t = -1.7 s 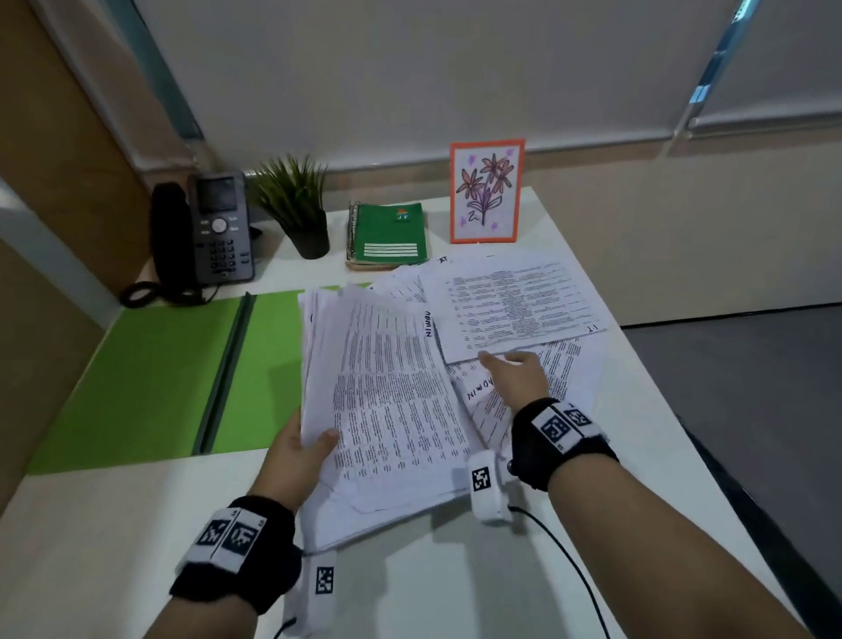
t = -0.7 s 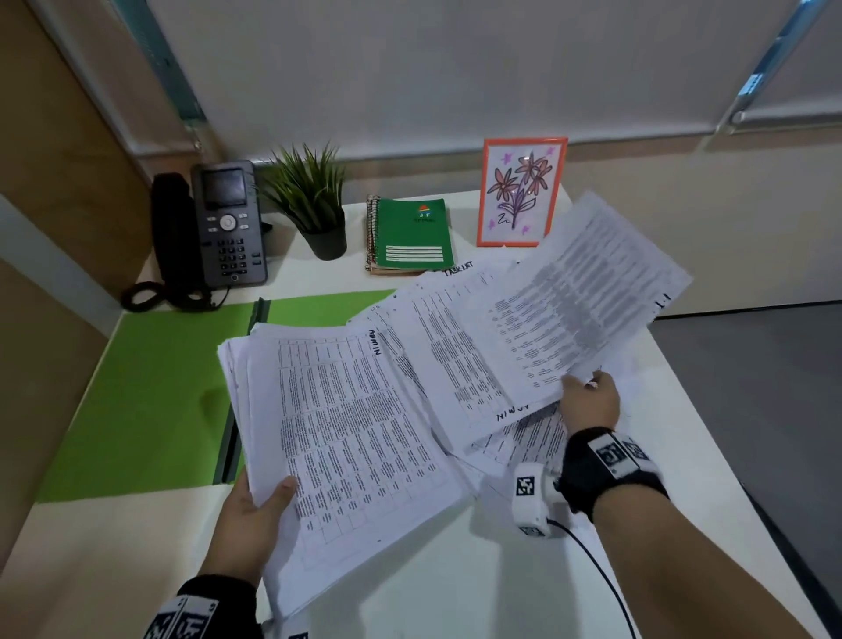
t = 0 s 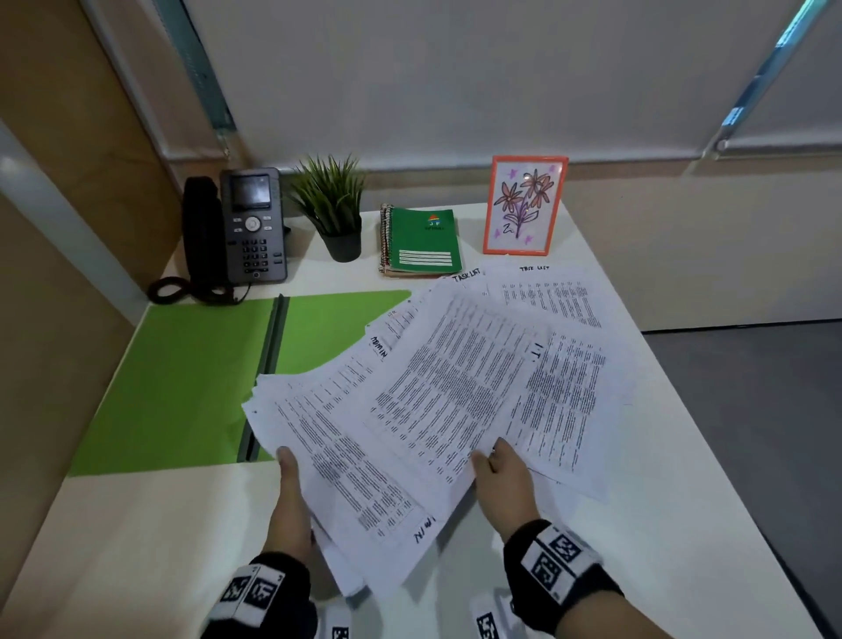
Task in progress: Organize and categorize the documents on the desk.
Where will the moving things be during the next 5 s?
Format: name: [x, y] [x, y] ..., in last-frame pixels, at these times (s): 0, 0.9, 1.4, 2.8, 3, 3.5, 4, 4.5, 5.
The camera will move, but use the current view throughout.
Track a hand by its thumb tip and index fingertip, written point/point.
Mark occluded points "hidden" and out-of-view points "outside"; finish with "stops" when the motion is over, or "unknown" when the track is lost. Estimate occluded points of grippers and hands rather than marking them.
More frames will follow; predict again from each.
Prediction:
thick stack of printed papers: [335, 468] [342, 457] [363, 381] [394, 409] [366, 410] [401, 401] [460, 428] [441, 421] [415, 402]
printed sheets marked IT and ADMIN: [441, 389] [353, 439] [372, 379] [408, 415] [370, 432] [407, 408] [454, 429] [440, 423] [412, 404]
small bunch of printed table sheets: [563, 389] [563, 389] [563, 389] [563, 389] [563, 389] [563, 389] [563, 389] [563, 389] [634, 326]
left hand: [303, 447]/[340, 461] [307, 471]/[290, 450] [302, 426]/[293, 403] [333, 434]/[337, 411] [334, 434]/[330, 412] [326, 427]/[326, 394] [404, 434]/[394, 400] [397, 435]/[377, 409] [378, 432]/[359, 402]
right hand: [479, 450]/[479, 443] [416, 425]/[421, 410] [420, 376]/[443, 355] [438, 404]/[515, 317] [384, 415]/[346, 326] [478, 378]/[551, 312] [501, 404]/[510, 390] [580, 396]/[645, 383] [611, 388]/[638, 366]

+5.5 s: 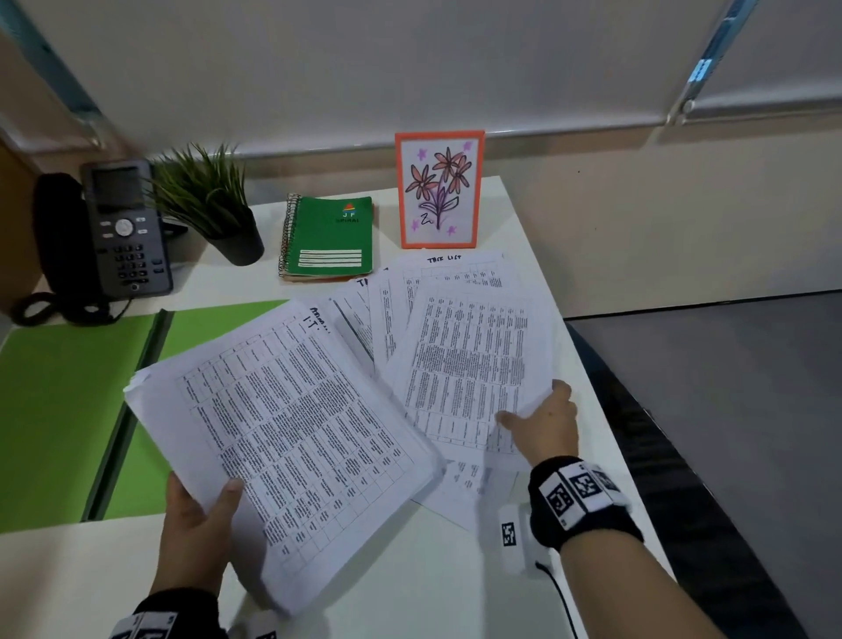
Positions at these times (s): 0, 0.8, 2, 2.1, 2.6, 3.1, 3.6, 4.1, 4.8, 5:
thick stack of printed papers: [286, 441] [279, 448] [250, 516] [250, 514] [266, 524] [296, 541] [286, 532] [284, 515] [244, 476] [261, 460]
small bunch of printed table sheets: [471, 369] [527, 363] [362, 454] [364, 473] [337, 491] [273, 407] [338, 448] [267, 511] [189, 530] [221, 505]
left hand: [237, 482]/[217, 452] [223, 486]/[204, 457] [236, 519]/[219, 487] [231, 513]/[218, 487] [232, 512]/[217, 489] [227, 529]/[219, 494] [227, 514]/[217, 495] [230, 516]/[202, 484] [151, 462]/[76, 449] [160, 459]/[100, 442]
right hand: [500, 411]/[551, 383] [569, 405]/[570, 389] [446, 462]/[445, 434] [445, 475]/[456, 441] [424, 480]/[454, 429] [369, 409]/[388, 372] [418, 431]/[444, 407] [349, 506]/[384, 443] [355, 450]/[418, 394] [352, 437]/[385, 411]

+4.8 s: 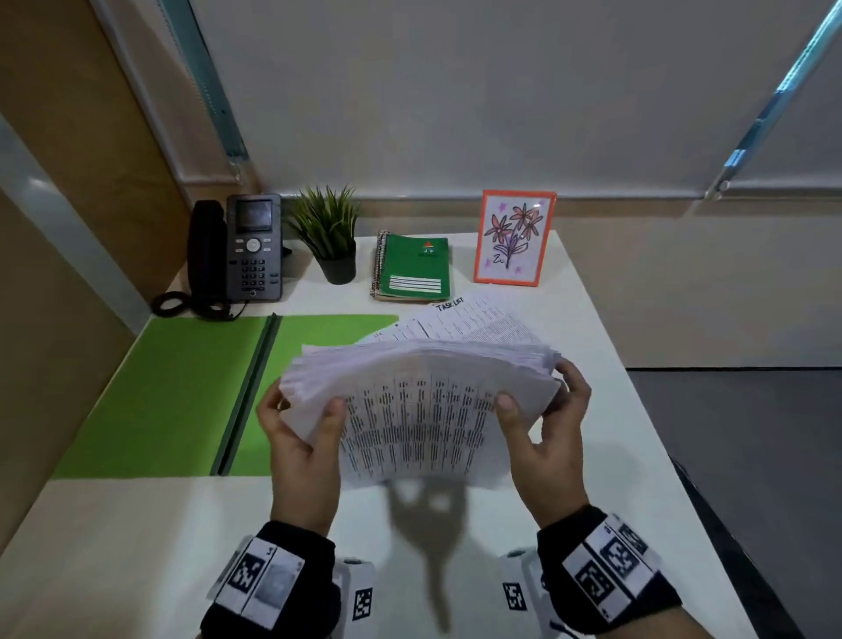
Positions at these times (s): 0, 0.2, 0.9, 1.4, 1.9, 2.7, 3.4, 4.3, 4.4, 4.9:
thick stack of printed papers: [418, 411] [419, 408] [427, 415] [409, 449] [331, 477] [320, 484] [359, 487] [352, 467] [358, 441] [430, 423]
small bunch of printed table sheets: [418, 422] [419, 418] [430, 425] [411, 449] [333, 477] [323, 484] hidden hidden hidden hidden
printed sheets headed TASK LIST: [467, 327] [467, 327] [467, 327] [467, 327] [467, 327] [447, 334] [364, 449] [308, 465] [298, 445] hidden
left hand: [341, 400]/[301, 381] [343, 401]/[313, 380] [377, 428]/[363, 400] [351, 441]/[330, 406] [279, 499]/[278, 466] [274, 501]/[264, 470] [314, 479]/[287, 482] [303, 470]/[281, 443] [311, 456]/[297, 426] [354, 406]/[309, 376]
right hand: [500, 400]/[554, 360] [484, 400]/[514, 380] [487, 433]/[506, 410] [466, 392]/[473, 378] [438, 456]/[471, 386] [461, 389]/[460, 393] [353, 567]/[330, 557] [402, 446]/[433, 402] [409, 427]/[442, 377] [492, 420]/[543, 386]

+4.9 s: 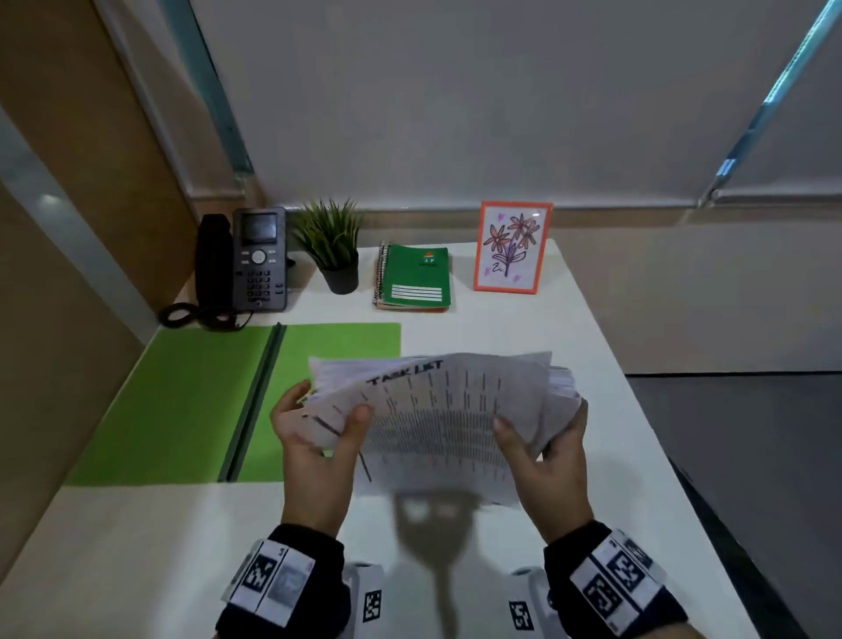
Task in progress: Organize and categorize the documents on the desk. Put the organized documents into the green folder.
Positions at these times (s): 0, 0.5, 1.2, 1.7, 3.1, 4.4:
thick stack of printed papers: [434, 424] [473, 412] [496, 445] [499, 438] [477, 433] [239, 435]
green folder: [253, 402] [253, 402] [253, 402] [253, 402] [253, 402] [363, 391]
printed sheets headed TASK LIST: [432, 428] [512, 438] [556, 470] [539, 454] [496, 445] [225, 435]
left hand: [361, 409]/[317, 380] [402, 414]/[360, 396] [427, 452]/[416, 413] [434, 456]/[422, 450] [426, 470]/[401, 436] [179, 486]/[171, 479]
right hand: [494, 421]/[542, 387] [539, 427]/[583, 404] [584, 471]/[588, 443] [581, 457]/[645, 385] [534, 470]/[551, 453] [364, 451]/[412, 446]

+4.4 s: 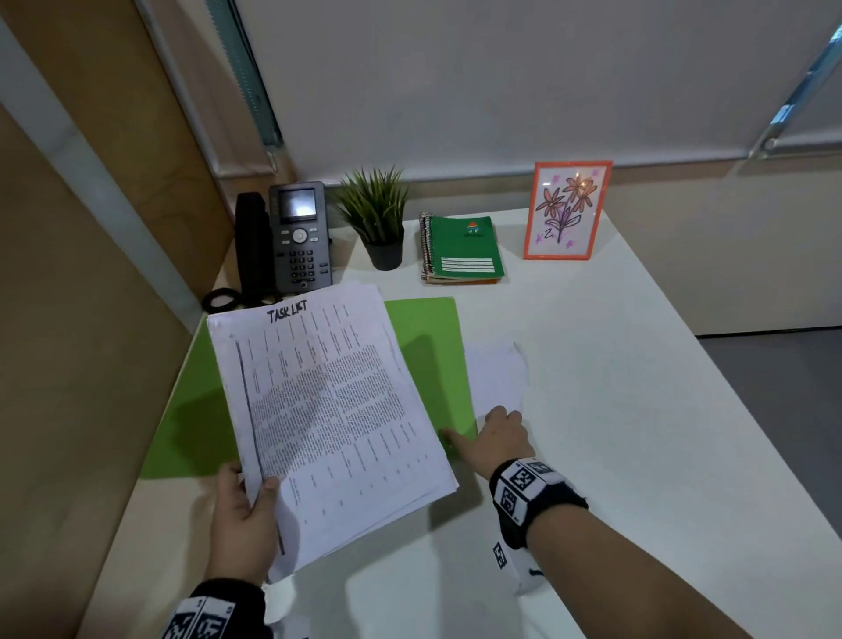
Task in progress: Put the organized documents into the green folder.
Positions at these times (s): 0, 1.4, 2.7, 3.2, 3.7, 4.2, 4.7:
thick stack of printed papers: [329, 419] [614, 452] [677, 487] [684, 490] stops
green folder: [421, 369] [490, 462] [551, 489] [545, 486] [545, 486] hidden hidden
printed sheets headed TASK LIST: [329, 419] [614, 452] [677, 487] [684, 490] stops
left hand: [274, 473]/[266, 467] [525, 481]/[523, 464] [579, 524]/[551, 464] unknown
right hand: [444, 429]/[488, 420] [712, 555]/[702, 534] [792, 583]/[761, 539] unknown

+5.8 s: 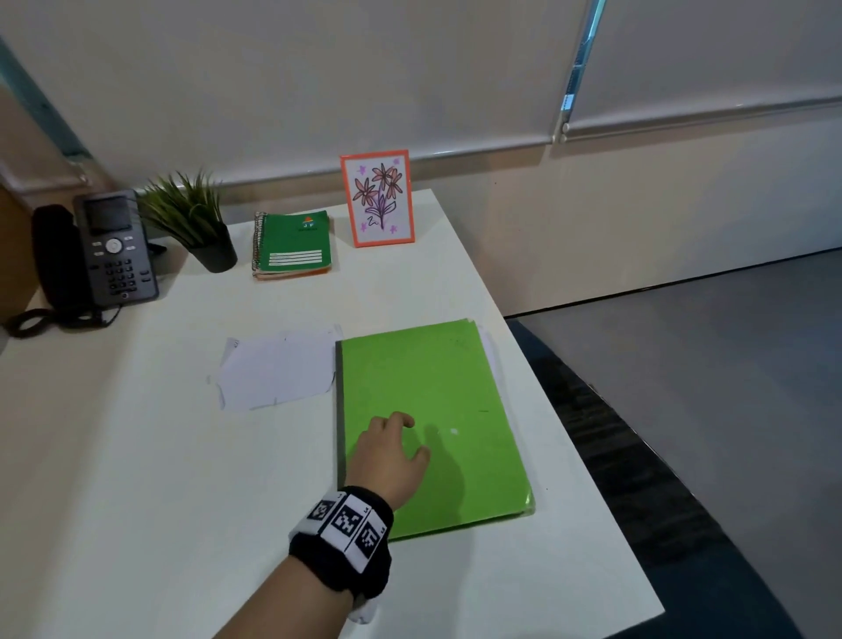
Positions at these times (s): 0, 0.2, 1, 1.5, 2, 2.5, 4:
green folder: hidden [426, 424] hidden hidden hidden hidden [106, 402]

